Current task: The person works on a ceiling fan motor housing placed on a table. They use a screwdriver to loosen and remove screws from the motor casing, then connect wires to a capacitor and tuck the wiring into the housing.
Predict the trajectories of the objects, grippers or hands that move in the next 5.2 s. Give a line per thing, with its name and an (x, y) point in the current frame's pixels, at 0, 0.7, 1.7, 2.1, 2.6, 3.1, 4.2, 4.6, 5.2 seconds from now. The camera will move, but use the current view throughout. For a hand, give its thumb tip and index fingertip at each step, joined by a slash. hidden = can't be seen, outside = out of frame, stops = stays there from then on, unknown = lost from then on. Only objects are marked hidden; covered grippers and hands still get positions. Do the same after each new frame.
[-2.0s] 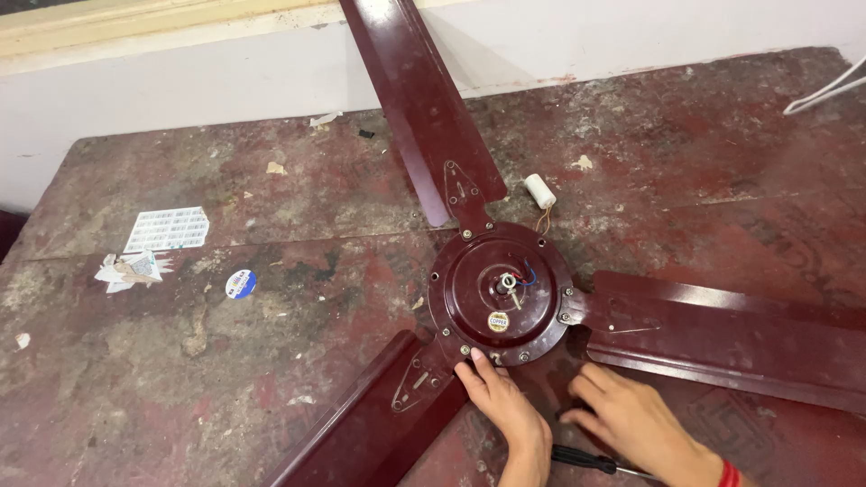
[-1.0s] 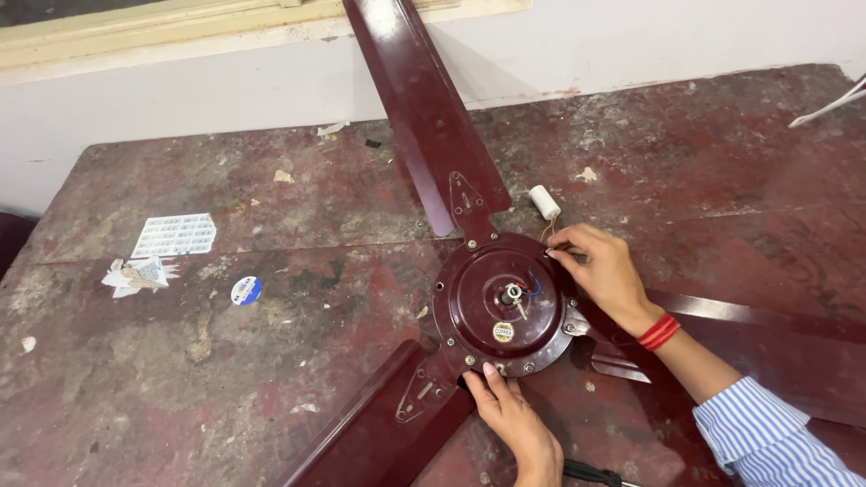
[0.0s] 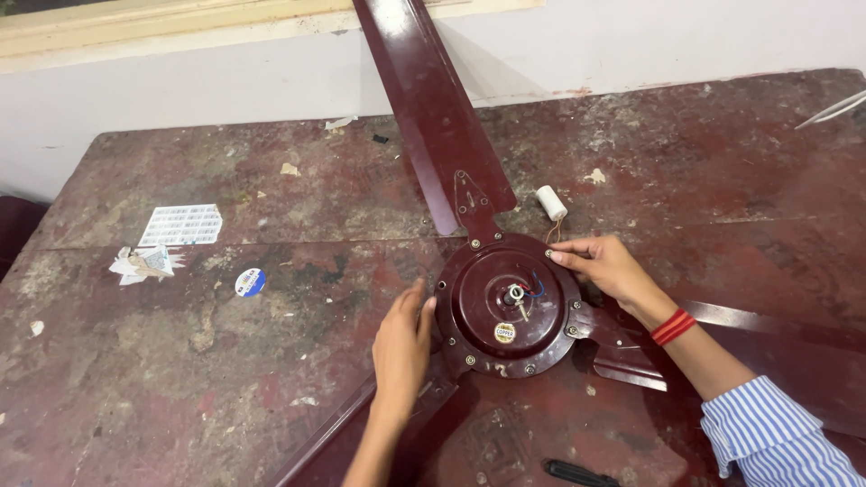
maroon three-blade ceiling fan: (509, 303) (513, 316) (519, 405) (502, 360) (496, 357) (500, 350) (498, 354) (502, 357) (503, 361)
black-handled screwdriver: (595, 479) (595, 479) (595, 479) (595, 479) (595, 479) (595, 479) (615, 284) (578, 253) (583, 251)
small silver screw: (549, 253) (548, 262) (536, 326) (525, 292) stops
left hand: (430, 300)/(417, 280) (449, 308)/(437, 283) (443, 408)/(439, 384) (428, 365)/(429, 347) (431, 314)/(432, 335) (440, 312)/(452, 311) (438, 320)/(445, 309) (438, 321)/(441, 310) (436, 322)/(438, 310)
right hand: (555, 257)/(548, 249) (557, 264)/(555, 268) (540, 325)/(534, 331) (529, 293)/(526, 295) (523, 290)/(520, 293) (525, 286)/(515, 282) (655, 293)/(643, 263) (604, 249)/(614, 213) (605, 240)/(627, 210)

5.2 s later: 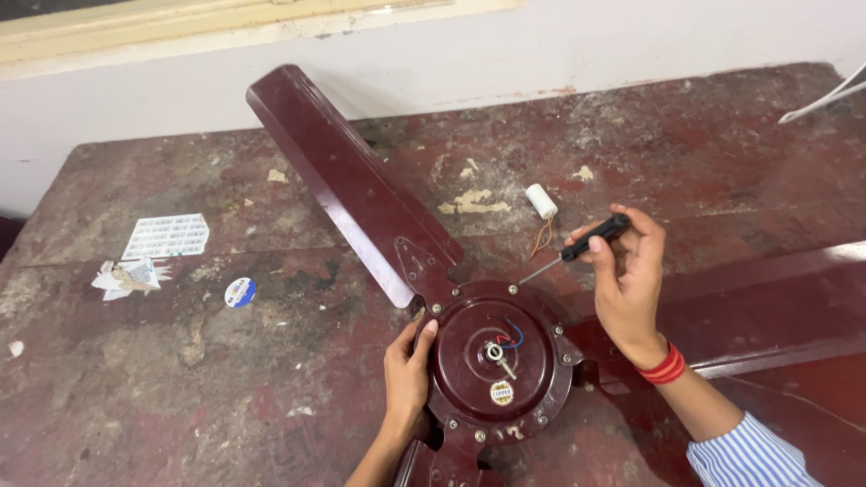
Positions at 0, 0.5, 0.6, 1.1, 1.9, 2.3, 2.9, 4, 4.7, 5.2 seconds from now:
black-handled screwdriver: (574, 250) (564, 255) (567, 256) (574, 260) (564, 264) (537, 265) (510, 255) (539, 249) (537, 264) (537, 261)
right hand: (594, 238)/(615, 208) (582, 245)/(604, 216) (586, 246)/(608, 218) (590, 252)/(618, 225) (574, 255)/(603, 226) (551, 259)/(547, 226) (502, 261)/(502, 226) (550, 232)/(541, 202) (533, 244)/(538, 217) (539, 245)/(540, 211)

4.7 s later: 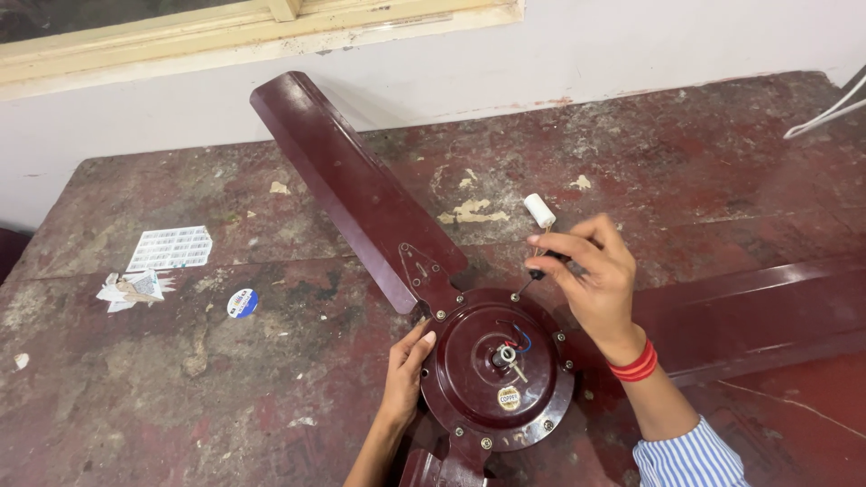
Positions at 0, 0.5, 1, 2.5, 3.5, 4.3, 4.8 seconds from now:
right hand: (534, 253)/(538, 227) (539, 254)/(540, 221) (549, 246)/(540, 217) (533, 247)/(536, 216) (536, 249)/(530, 222) (551, 257)/(554, 236) (545, 237)/(547, 205)

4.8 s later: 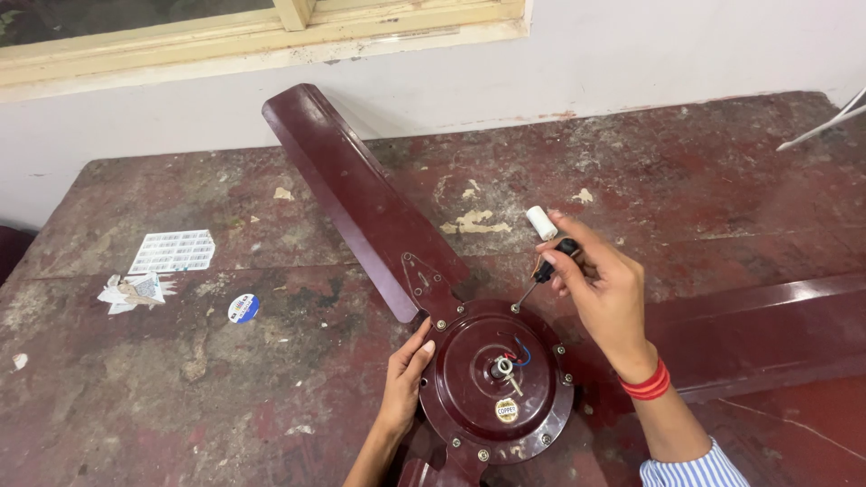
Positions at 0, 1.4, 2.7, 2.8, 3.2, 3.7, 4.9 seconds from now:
right hand: (548, 253)/(551, 221) (554, 258)/(553, 218) (538, 273)/(540, 231) (528, 278)/(536, 240) (551, 267)/(535, 237) (557, 265)/(547, 237) (567, 252)/(562, 216)

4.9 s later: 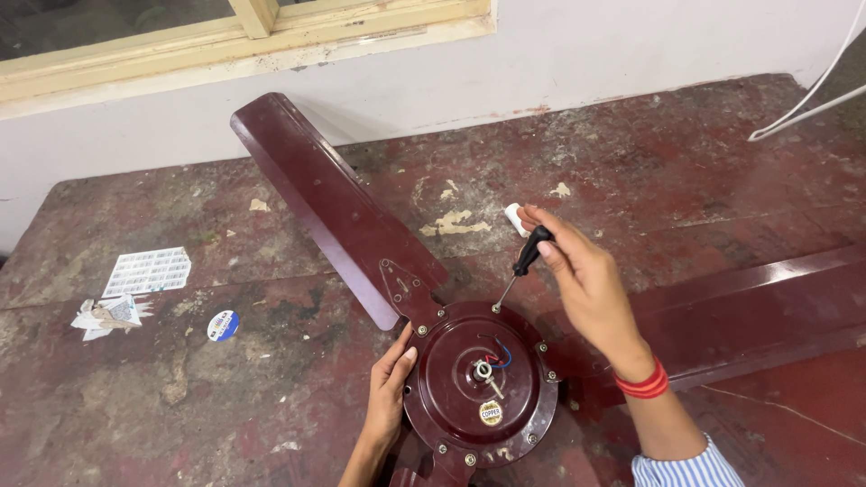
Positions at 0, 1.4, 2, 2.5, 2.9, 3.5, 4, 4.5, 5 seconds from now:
maroon three-blade ceiling fan: (482, 380) (481, 380) (479, 379) (480, 377) (466, 347) (449, 334) (442, 341) (457, 344) (467, 345)
black-handled screwdriver: (521, 266) (595, 287) (588, 295) (588, 295) (573, 313) (557, 333) (545, 347) (571, 409) (551, 396)
left hand: (410, 351)/(411, 324) (412, 350)/(415, 326) (412, 348)/(424, 330) (411, 352)/(413, 328) (400, 331)/(399, 309) (383, 317)/(398, 300) (378, 324)/(387, 303) (391, 319)/(401, 299) (403, 317)/(412, 295)
right hand: (540, 249)/(534, 213) (622, 279)/(632, 268) (565, 394)/(549, 334) (564, 375)/(545, 334) (546, 337)/(526, 300) (624, 408)/(629, 374) (591, 353)/(581, 329) (583, 386)/(578, 366) (550, 244)/(511, 235)

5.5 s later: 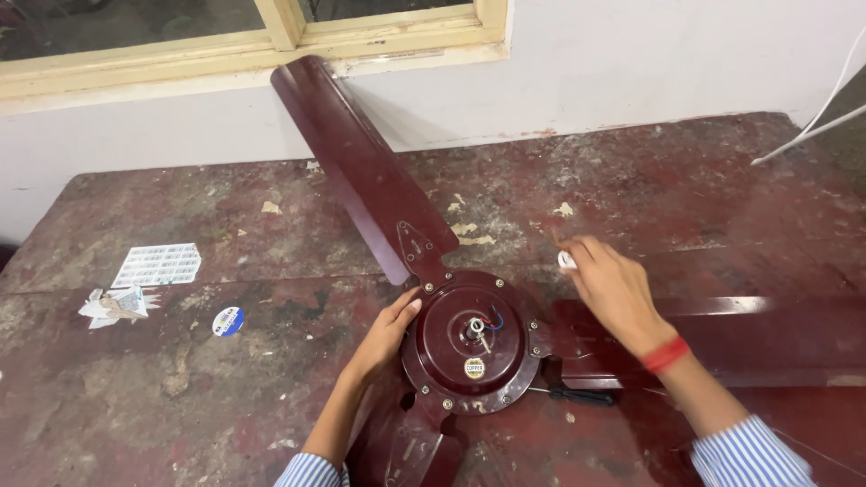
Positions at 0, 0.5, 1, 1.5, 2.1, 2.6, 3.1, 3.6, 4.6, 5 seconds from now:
white capacitor with wires: (567, 261) (538, 444) (549, 447) (551, 450) (552, 442) (570, 438) (575, 439) (574, 445) (579, 455) (578, 465)
left hand: (417, 301)/(423, 287) (419, 293)/(420, 287) (435, 373)/(436, 363) (539, 409)/(537, 394) (504, 393)/(519, 384) (514, 393)/(530, 381) (526, 397)/(538, 393) (525, 401)/(528, 406) (532, 404)/(531, 405) (527, 408)/(521, 411)
right hand: (564, 270)/(564, 246) (555, 469)/(536, 425) (548, 442)/(545, 432) (541, 429)/(543, 411) (544, 422)/(542, 398) (557, 407)/(544, 411) (559, 408)/(548, 413) (554, 416)/(549, 418) (555, 415)/(548, 418) (548, 421)/(550, 424)

